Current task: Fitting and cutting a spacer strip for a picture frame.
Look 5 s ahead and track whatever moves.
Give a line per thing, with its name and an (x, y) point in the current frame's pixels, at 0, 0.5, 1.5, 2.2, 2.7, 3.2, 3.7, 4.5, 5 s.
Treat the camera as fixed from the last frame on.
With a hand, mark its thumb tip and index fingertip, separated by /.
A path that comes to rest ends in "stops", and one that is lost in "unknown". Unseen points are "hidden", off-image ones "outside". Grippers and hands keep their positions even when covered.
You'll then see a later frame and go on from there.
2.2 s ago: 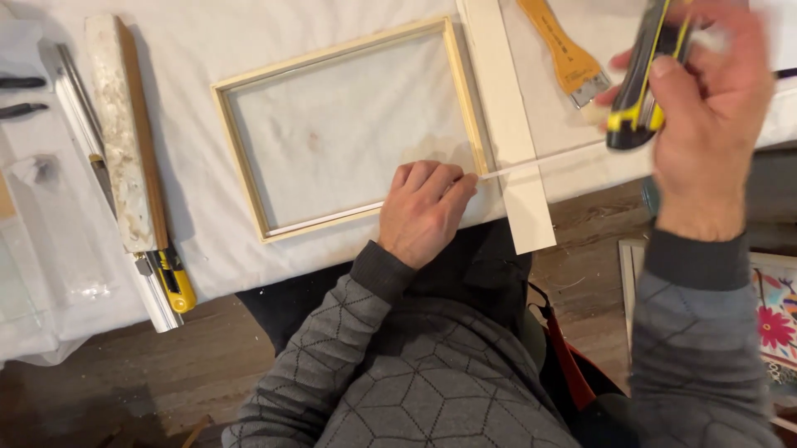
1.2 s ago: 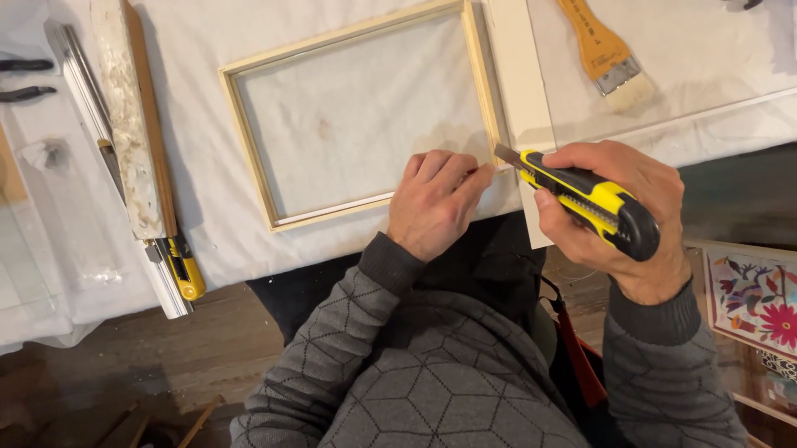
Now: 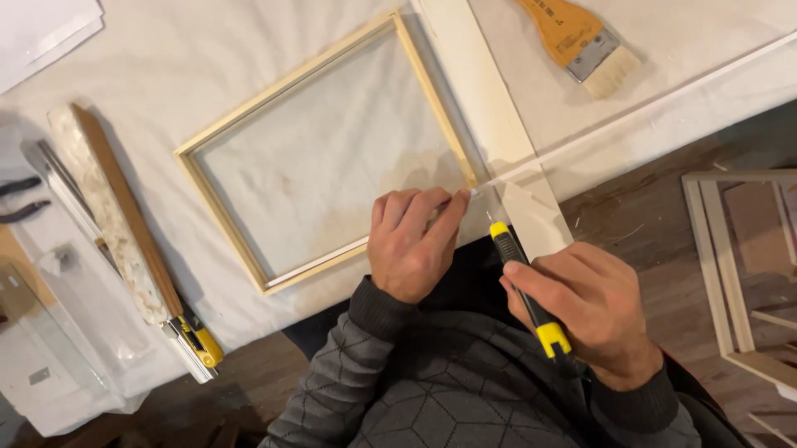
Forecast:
black and yellow utility knife: (527, 286) (527, 280) (522, 284) (614, 203) (559, 166) (573, 176) (555, 189) (518, 30) outside
long white spacer strip: (542, 159) (538, 158) (529, 165) (529, 172) (523, 181) (538, 190) (650, 165) (428, 95) (396, 43)
left hand: (454, 213)/(468, 189) (455, 205)/(467, 186) (449, 218)/(466, 190) (450, 218)/(465, 196) (463, 217)/(463, 202) (466, 225)/(467, 207) (473, 233)/(462, 200) (221, 174)/(217, 173) (184, 160)/(168, 142)
right hand: (506, 280)/(511, 262) (506, 279)/(512, 261) (503, 275)/(507, 261) (574, 227)/(583, 209) (540, 184)/(532, 171) (544, 191)/(550, 181) (535, 203)/(530, 191) (536, 67)/(493, 49) (484, 7)/outside

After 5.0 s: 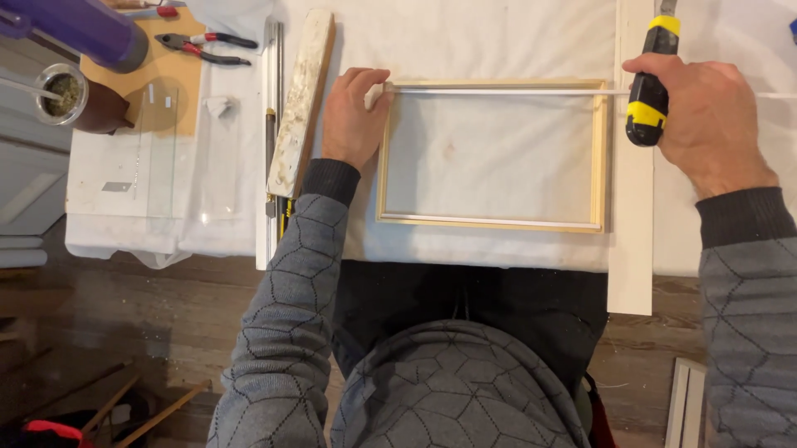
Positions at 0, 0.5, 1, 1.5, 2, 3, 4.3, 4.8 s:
black and yellow utility knife: (653, 75) (641, 75) (646, 62) (653, 48) (610, 74) (581, 84) hidden (684, 81)
long white spacer strip: (598, 92) (606, 86) (605, 87) (597, 89) (592, 88) (599, 84) hidden (681, 92)
left hand: (386, 94)/(385, 76) (531, 89)/(537, 74) (570, 97)/(571, 85) (569, 95)/(565, 92) (564, 96)/(568, 93) (568, 91)/(567, 92) (577, 92)/(575, 87) (375, 131)/(376, 125)
right hand: (658, 103)/(636, 70) (638, 99)/(629, 62) (692, 20)/(713, 31) (682, 2)/(684, 47) (625, 19)/(627, 51) (570, 24)/(575, 28) unknown

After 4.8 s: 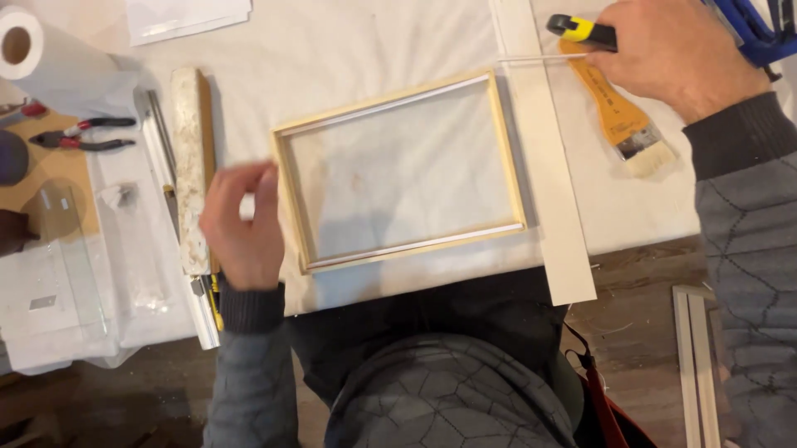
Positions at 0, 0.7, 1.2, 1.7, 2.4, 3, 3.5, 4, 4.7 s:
black and yellow utility knife: (590, 32) (514, 102) (533, 213) (518, 141) (603, 133) (603, 133) (603, 133) (637, 137) (647, 267)
wooden picture frame with glass: (398, 172) (398, 172) (399, 172) (367, 109) (364, 107) (351, 101) stops
long white spacer strip: (579, 56) (308, 40) (308, 40) (308, 40) hidden hidden hidden hidden hidden
short white spacer strip: (416, 246) (416, 246) (416, 246) (416, 246) (376, 180) (435, 223) (437, 248) (446, 245) (435, 252)
left hand: (275, 175)/(274, 168) (291, 248)/(272, 230) (319, 271)/(283, 234) (295, 211)/(260, 182) (294, 206)/(259, 181) (487, 242)/(507, 214) (498, 243)/(516, 224) (510, 242)/(514, 220) (516, 238)/(540, 217)
right hand: (586, 57)/(610, 42) (502, 131)/(536, 120) (531, 229)/(539, 206) (510, 165)/(518, 128) (480, 173)/(478, 151) (549, 224)/(554, 211) (599, 167)/(630, 139) (626, 130)/(639, 147) (638, 295)/(666, 249)

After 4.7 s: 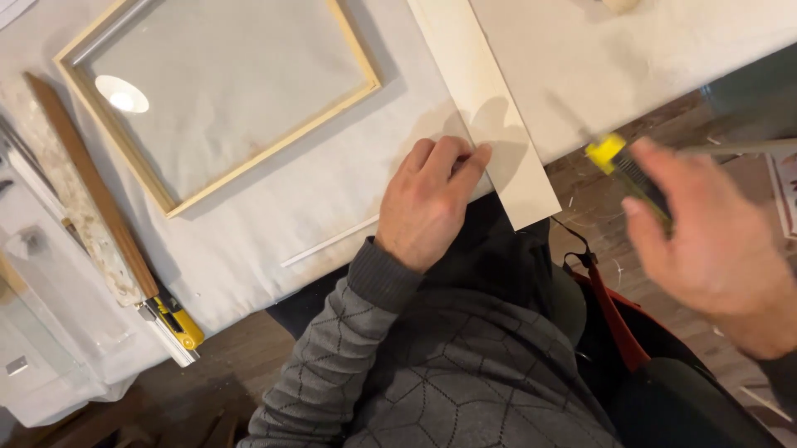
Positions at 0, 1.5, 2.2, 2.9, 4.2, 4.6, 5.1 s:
black and yellow utility knife: (629, 174) (553, 197) (552, 193) (548, 198) (574, 216) (610, 159) (597, 112)
short white spacer strip: (386, 215) (399, 208) (398, 208) (398, 205) (398, 211) (426, 244) (424, 233)
left hand: (466, 179)/(486, 146) (478, 162)/(504, 130) (476, 169)/(503, 133) (474, 170)/(500, 131) (472, 176)/(492, 139) (498, 214)/(515, 177) (339, 302)/(342, 279)
right hand: (626, 208)/(652, 142) (584, 252)/(574, 224) (574, 245)/(559, 186) (567, 246)/(554, 187) (582, 248)/(592, 177) (583, 217)/(590, 175) (529, 169)/(560, 95)

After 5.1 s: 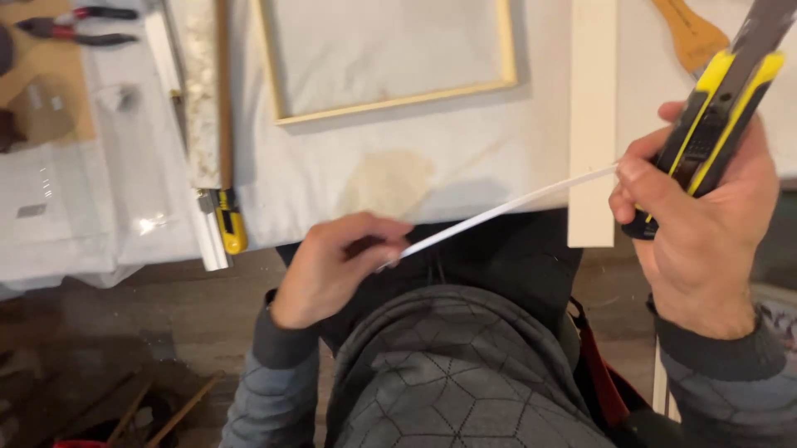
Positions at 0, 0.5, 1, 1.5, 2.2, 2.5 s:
black and yellow utility knife: (710, 124) (543, 186) (570, 228) (507, 218) (499, 221) (506, 233)
short white spacer strip: (501, 209) (398, 274) (389, 239) (385, 239) (388, 238) (404, 242)
left hand: (397, 253)/(406, 234) (424, 258)/(414, 204) (468, 222)/(478, 199) (472, 224)/(475, 202) (480, 221)/(480, 207) (486, 231)/(492, 203)
right hand: (626, 166)/(668, 117) (501, 233)/(523, 177) (594, 203)/(585, 173) (510, 222)/(513, 210) (506, 225)/(515, 228) (510, 240)/(523, 242)

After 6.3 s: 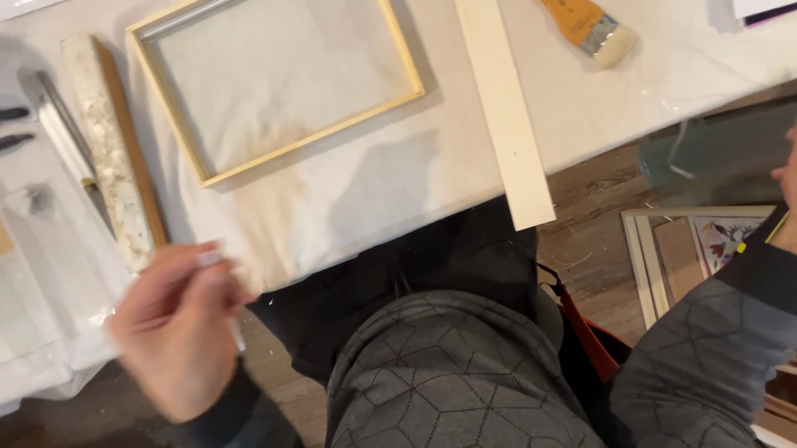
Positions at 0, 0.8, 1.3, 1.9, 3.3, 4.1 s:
black and yellow utility knife: hidden (470, 272) (501, 257) (480, 274) hidden hidden
short white spacer strip: (227, 305) (318, 270) (345, 239) (347, 245) (286, 279) (270, 281)
left hand: (222, 265)/(223, 256) (393, 252)/(392, 226) (248, 284)/(243, 268) (254, 286)/(243, 275) (359, 282)/(350, 253) (367, 290)/(352, 277)

